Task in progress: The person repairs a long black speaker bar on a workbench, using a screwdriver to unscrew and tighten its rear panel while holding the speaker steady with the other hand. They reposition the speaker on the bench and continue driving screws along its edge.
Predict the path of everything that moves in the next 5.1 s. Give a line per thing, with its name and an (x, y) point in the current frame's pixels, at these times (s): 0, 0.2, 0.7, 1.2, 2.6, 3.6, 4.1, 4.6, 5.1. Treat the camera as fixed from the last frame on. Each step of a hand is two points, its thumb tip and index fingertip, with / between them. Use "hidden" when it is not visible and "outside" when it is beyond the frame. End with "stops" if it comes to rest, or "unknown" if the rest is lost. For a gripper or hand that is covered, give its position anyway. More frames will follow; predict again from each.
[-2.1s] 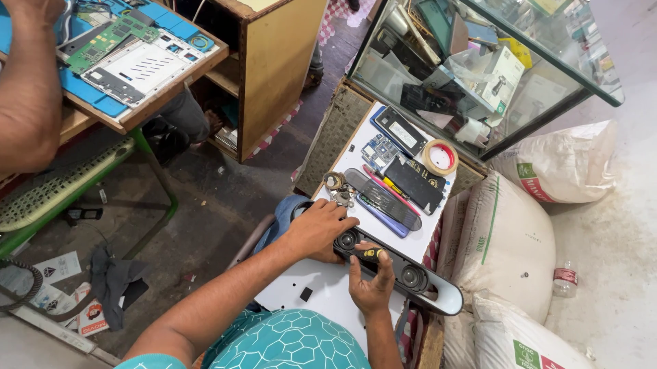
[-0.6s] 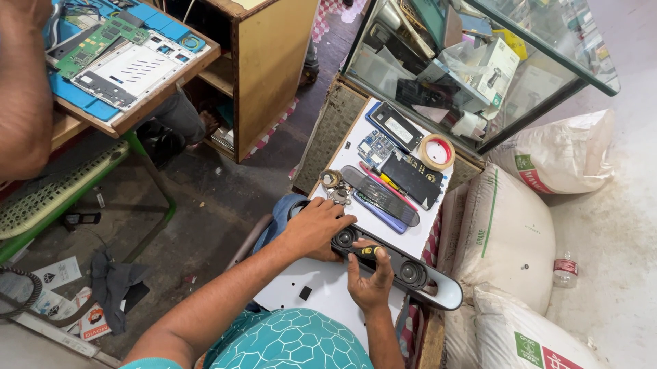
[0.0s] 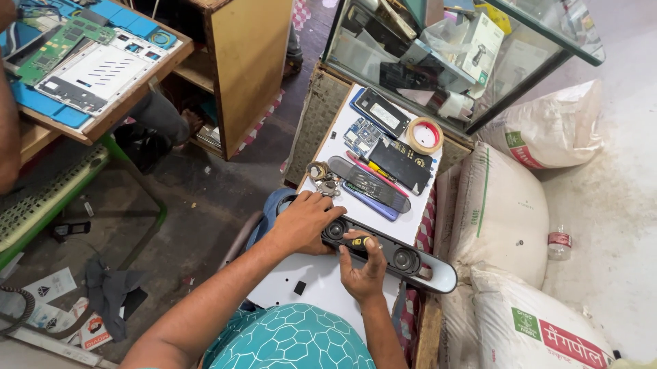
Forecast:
long black speaker bar: (372, 247) (374, 244) (366, 242) (358, 247) (341, 267) (348, 258) (349, 263) stops
black and yellow screwdriver: (359, 243) (361, 239) (350, 238) (341, 244) (327, 267) (335, 258) (383, 282) (430, 286) (464, 300)
left hand: (332, 254)/(341, 211) (332, 250)/(342, 206) (320, 249)/(331, 205) (314, 254)/(325, 209) (307, 275)/(317, 236) (294, 259)/(303, 216) (291, 256)/(303, 222) (294, 258)/(304, 223) (284, 251)/(302, 228)
right hand: (341, 247)/(368, 239) (342, 242)/(370, 234) (332, 244)/(358, 235) (325, 248)/(349, 241) (317, 268)/(331, 265) (317, 260)/(337, 255) (362, 271)/(406, 280) (415, 280)/(470, 288) (451, 292)/(457, 283)

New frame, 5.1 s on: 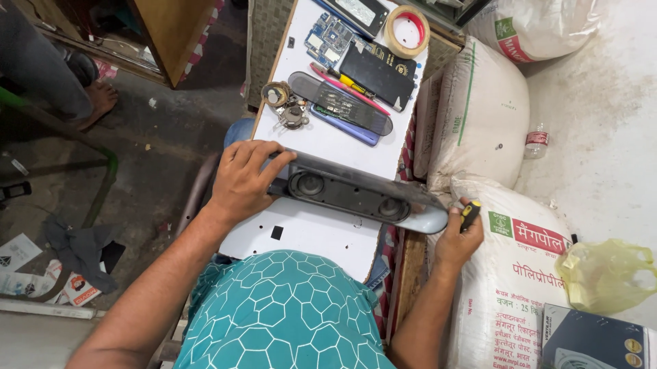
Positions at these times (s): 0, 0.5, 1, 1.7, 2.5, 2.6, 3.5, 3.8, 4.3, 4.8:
long black speaker bar: (349, 192) (345, 194) (344, 175) (345, 178) (326, 184) (329, 184) (359, 201) (363, 204) (362, 205) (367, 211)
black and yellow screwdriver: (468, 215) (454, 218) (445, 195) (449, 195) (432, 206) (432, 204) (473, 251) (476, 262) (462, 269) (466, 280)
left hand: (272, 185)/(291, 156) (265, 179)/(286, 153) (280, 173)/(266, 105) (279, 137)/(257, 118) (260, 156)/(240, 132) (268, 163)/(248, 129) (389, 242)/(418, 192) (387, 247)/(418, 197) (382, 248)/(413, 197) (403, 272)/(439, 212)
right hand: (455, 209)/(461, 199) (434, 225)/(434, 202) (441, 195)/(425, 191) (457, 198)/(426, 197) (423, 208)/(414, 211) (422, 206)/(413, 212) (430, 254)/(460, 202) (430, 264)/(460, 209) (420, 259)/(465, 217) (438, 277)/(459, 223)

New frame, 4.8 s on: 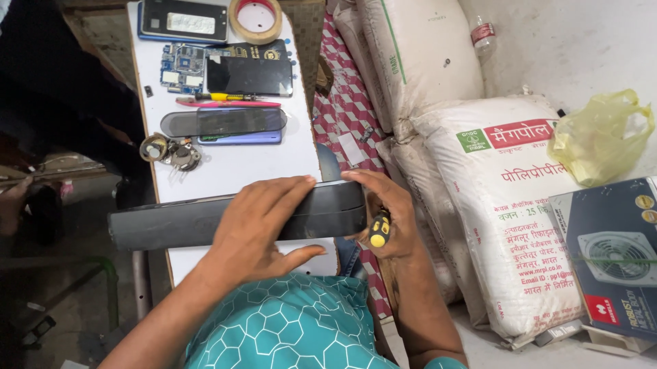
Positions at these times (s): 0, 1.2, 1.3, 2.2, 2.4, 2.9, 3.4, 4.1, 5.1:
long black speaker bar: (240, 217) (240, 226) (241, 226) (225, 220) (213, 224) (213, 239) (238, 214) (249, 207) (263, 205)
black and yellow screwdriver: (380, 227) (382, 239) (381, 238) (336, 203) (334, 201) (352, 216) (374, 206) (372, 176) (333, 197)
left hand: (317, 251)/(307, 180) (333, 257)/(325, 190) (333, 258)/(324, 192) (287, 227)/(272, 179) (279, 223)/(270, 177) (295, 234)/(285, 191) (318, 213)/(309, 164) (202, 254)/(173, 212) (224, 246)/(196, 200)
right hand: (348, 239)/(351, 173) (342, 256)/(350, 185) (344, 257)/(350, 184) (330, 188)/(327, 166) (326, 192)/(322, 161) (340, 208)/(338, 181) (358, 198)/(367, 170) (361, 187)/(371, 166) (325, 202)/(350, 190)

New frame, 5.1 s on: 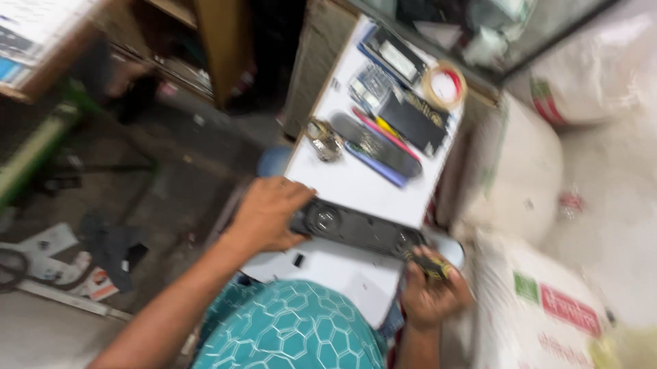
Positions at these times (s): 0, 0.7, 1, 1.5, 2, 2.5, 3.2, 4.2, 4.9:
long black speaker bar: (364, 232) (360, 215) (362, 213) (367, 203) stops
black and yellow screwdriver: (430, 265) (409, 234) (406, 232) (410, 221) stops
left hand: (307, 242)/(314, 192) (298, 224)/(305, 175) (301, 225)/(307, 173) (307, 209)/(313, 158) stops
right hand: (416, 264)/(453, 271) (391, 232)/(423, 233) (390, 232)/(421, 232) (393, 224)/(424, 223) (389, 223)/(425, 226) (389, 224)/(419, 226) (389, 222)/(425, 223) stops

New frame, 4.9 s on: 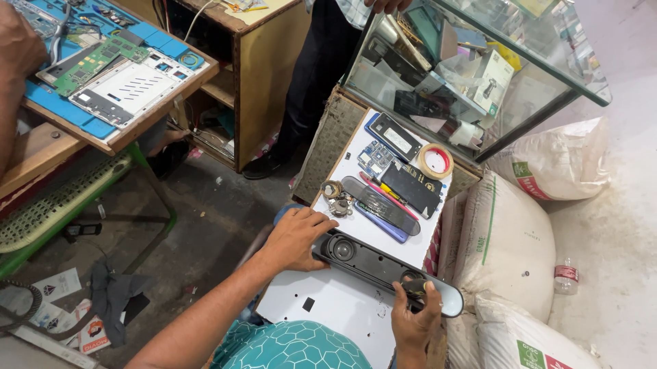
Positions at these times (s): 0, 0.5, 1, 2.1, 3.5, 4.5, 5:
black and yellow screwdriver: (415, 288) (414, 287) (412, 286) (414, 292) (372, 252) (375, 246) (376, 247)
right hand: (397, 286)/(428, 283) (398, 286)/(426, 283) (397, 286)/(424, 283) (399, 293)/(428, 294) (361, 253)/(383, 238) (362, 244)/(382, 231) (362, 246)/(386, 233)

